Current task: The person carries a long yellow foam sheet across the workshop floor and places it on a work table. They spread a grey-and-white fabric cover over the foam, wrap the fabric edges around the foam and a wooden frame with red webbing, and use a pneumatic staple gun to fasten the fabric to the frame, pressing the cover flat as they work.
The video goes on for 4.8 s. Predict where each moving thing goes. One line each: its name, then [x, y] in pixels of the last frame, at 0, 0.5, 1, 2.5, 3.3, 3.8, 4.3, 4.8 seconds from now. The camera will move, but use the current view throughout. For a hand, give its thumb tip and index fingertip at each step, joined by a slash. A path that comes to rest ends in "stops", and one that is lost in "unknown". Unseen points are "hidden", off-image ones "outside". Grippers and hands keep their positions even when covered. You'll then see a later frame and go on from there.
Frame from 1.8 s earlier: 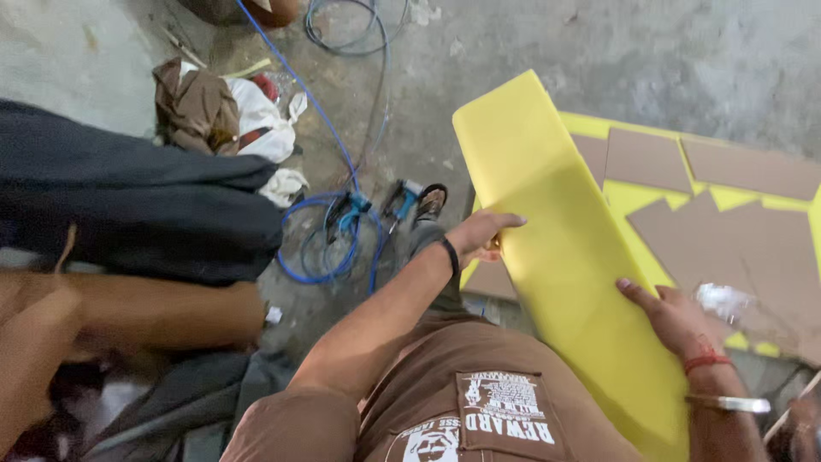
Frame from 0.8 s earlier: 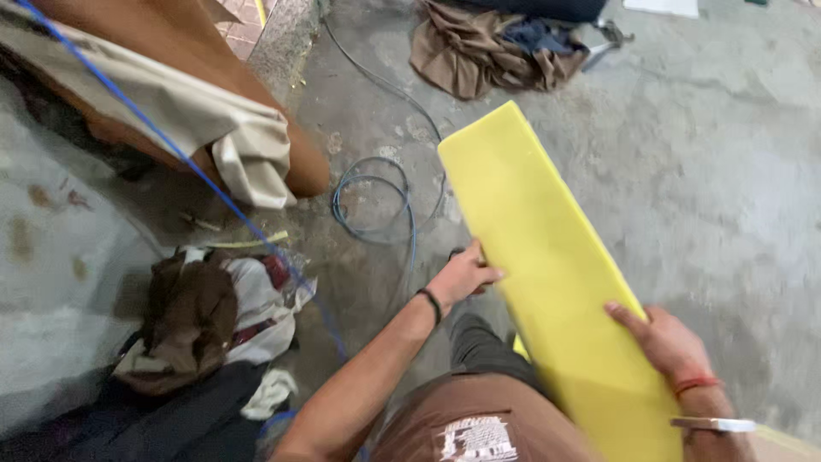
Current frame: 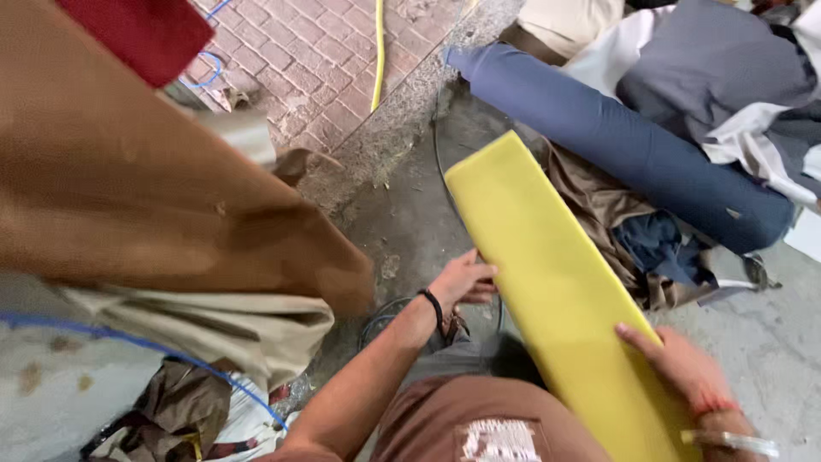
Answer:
yellow foam-covered wooden frame: [564, 308] [487, 59] outside outside outside outside outside outside
left hand: [490, 267]/[485, 247] [434, 55]/[443, 77] outside outside outside outside outside outside
right hand: [615, 327]/[627, 345] [535, 46]/[560, 66] outside outside outside outside outside outside

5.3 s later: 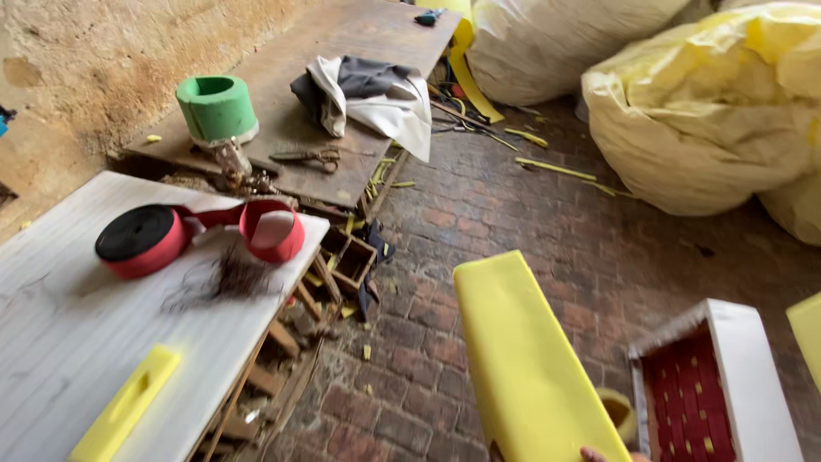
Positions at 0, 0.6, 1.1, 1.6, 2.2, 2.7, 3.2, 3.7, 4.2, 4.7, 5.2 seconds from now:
yellow foam-covered wooden frame: [532, 372] [523, 23] outside outside outside [312, 3] [346, 19] [337, 46] [356, 59] [359, 87] [349, 76]
grey-and-white fabric cover: [366, 98] [366, 98] [366, 98] [366, 98] [366, 98] [366, 98] [366, 98] [366, 98] [353, 102] [368, 52] [368, 52]
blue pneumatic staple gun: [428, 17] [428, 17] [428, 17] [428, 17] [428, 17] [428, 17] [428, 17] [428, 17] [428, 17] [428, 17] [423, 34]
left hand: [554, 428]/[545, 396] [516, 39]/[479, 14] outside outside outside outside outside [390, 82]/[375, 86] [378, 120]/[376, 131] [417, 34]/[410, 32] [450, 26]/[447, 27]
right hand: [589, 415]/[596, 432] [544, 12]/[557, 28] outside outside outside outside outside outside [406, 29]/[402, 30] [452, 39]/[451, 49] [429, 50]/[420, 45]

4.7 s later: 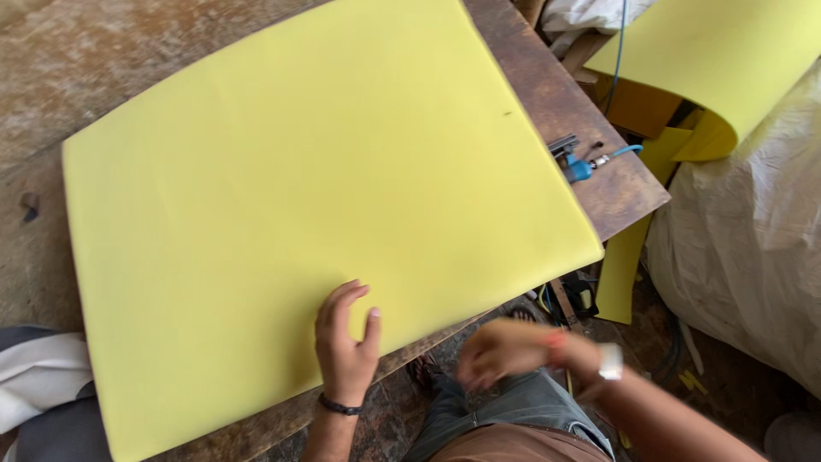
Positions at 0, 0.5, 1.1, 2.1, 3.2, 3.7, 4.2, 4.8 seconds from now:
yellow foam-covered wooden frame: [314, 218] [282, 210] [286, 211] [381, 172] [344, 208] stops
grey-and-white fabric cover: [45, 391] [45, 391] [45, 391] [45, 391] outside outside outside [253, 270]
blue pneumatic staple gun: [572, 162] [543, 164] [540, 130] [588, 145] stops
left hand: [376, 309]/[363, 292] [559, 265]/[555, 253] [456, 216]/[432, 202] [170, 325]/[141, 355] [156, 454]/outside outside/[167, 454] outside [417, 342]/[421, 328]
right hand: [475, 365]/[465, 365] [526, 205]/[522, 176] [527, 156]/[533, 134] [494, 162]/[559, 133] [283, 361]/[263, 314] [101, 394]/[69, 335] outside [465, 185]/[470, 171]

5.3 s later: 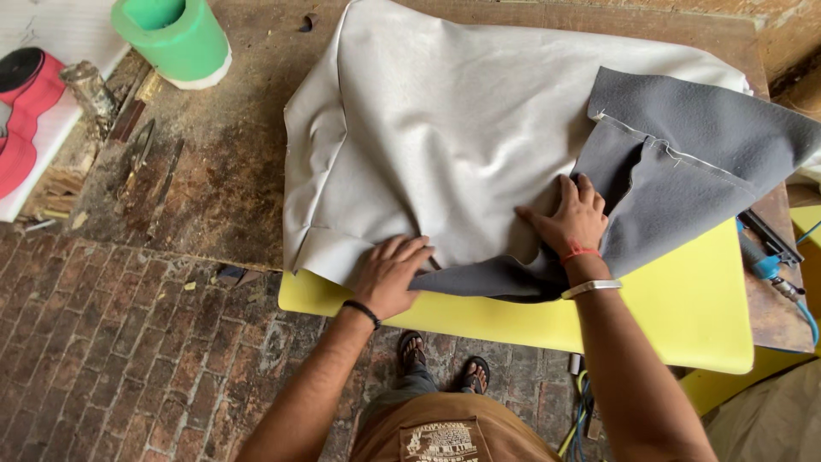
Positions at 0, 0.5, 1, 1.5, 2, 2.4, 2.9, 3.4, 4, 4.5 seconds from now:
grey-and-white fabric cover: [513, 160] [528, 154] [616, 209] [572, 183] [488, 195] [682, 102] [603, 190] [507, 207] [519, 244] [666, 259]
left hand: [410, 288]/[427, 247] [303, 194]/[312, 177] [481, 234]/[485, 208] [515, 263]/[520, 235] [321, 212]/[337, 200] outside [576, 326]/[536, 260] [239, 210]/[252, 191] [494, 338]/[501, 297] [715, 317]/[742, 307]
right hand: [520, 211]/[565, 177] [694, 237]/[703, 224] [817, 362]/outside [636, 265]/[623, 245] [513, 119]/[526, 85] outside [610, 249]/[630, 248] [586, 255]/[583, 223] outside/[778, 315] [772, 309]/[722, 272]

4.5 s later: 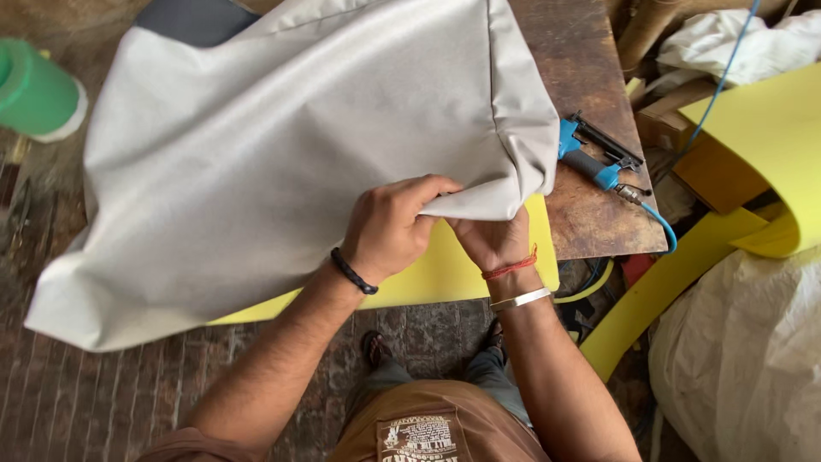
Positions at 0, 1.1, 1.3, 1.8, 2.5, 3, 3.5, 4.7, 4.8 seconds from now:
grey-and-white fabric cover: [308, 160] [371, 192] [381, 190] [365, 203] [356, 205] [369, 206] [373, 194] [338, 190] [338, 191]
left hand: [436, 205]/[452, 189] [514, 249]/[531, 219] [511, 220]/[515, 212] [530, 239]/[525, 228] [359, 281]/[358, 281] [522, 236]/[514, 207] [542, 193]/[544, 194] [343, 237]/[336, 242] [339, 239]/[331, 242]
right hand: [523, 186]/[491, 165] [571, 298]/[552, 247] [571, 295]/[558, 261] [549, 298]/[551, 287] [533, 312]/[533, 299] [536, 296]/[528, 289] [532, 281]/[534, 271] [523, 164]/[534, 162] [519, 166]/[532, 165]

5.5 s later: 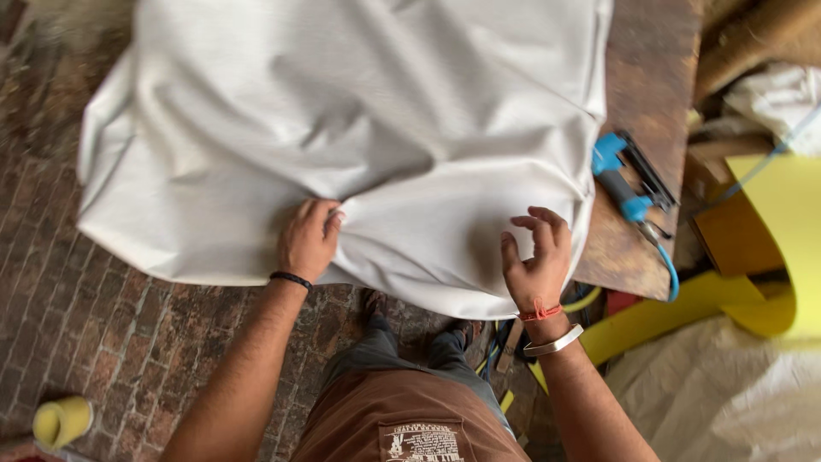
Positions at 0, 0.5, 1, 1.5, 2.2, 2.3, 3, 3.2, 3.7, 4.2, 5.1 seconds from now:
grey-and-white fabric cover: [353, 141] [305, 138] [271, 143] [271, 116] [283, 165] [292, 174] [286, 170] [288, 173] [271, 181] [302, 194] [358, 156]
left hand: [336, 215]/[331, 206] [122, 238]/[138, 238] [174, 199]/[201, 197] [213, 235]/[236, 240] [206, 228]/[220, 230] [209, 231]/[223, 233] [206, 232]/[220, 223] [215, 231]/[222, 222] [222, 255]/[230, 253] [234, 242]/[238, 236] [424, 295]/[455, 267]
right hand: [509, 239]/[518, 226] [287, 210]/[283, 201] [233, 177]/[232, 157] [190, 145]/[162, 69] [209, 124]/[202, 106] [200, 144]/[192, 113] [217, 155]/[222, 154] [210, 160]/[215, 155] [160, 221]/[172, 185] [225, 235]/[263, 211] [479, 346]/[510, 356]

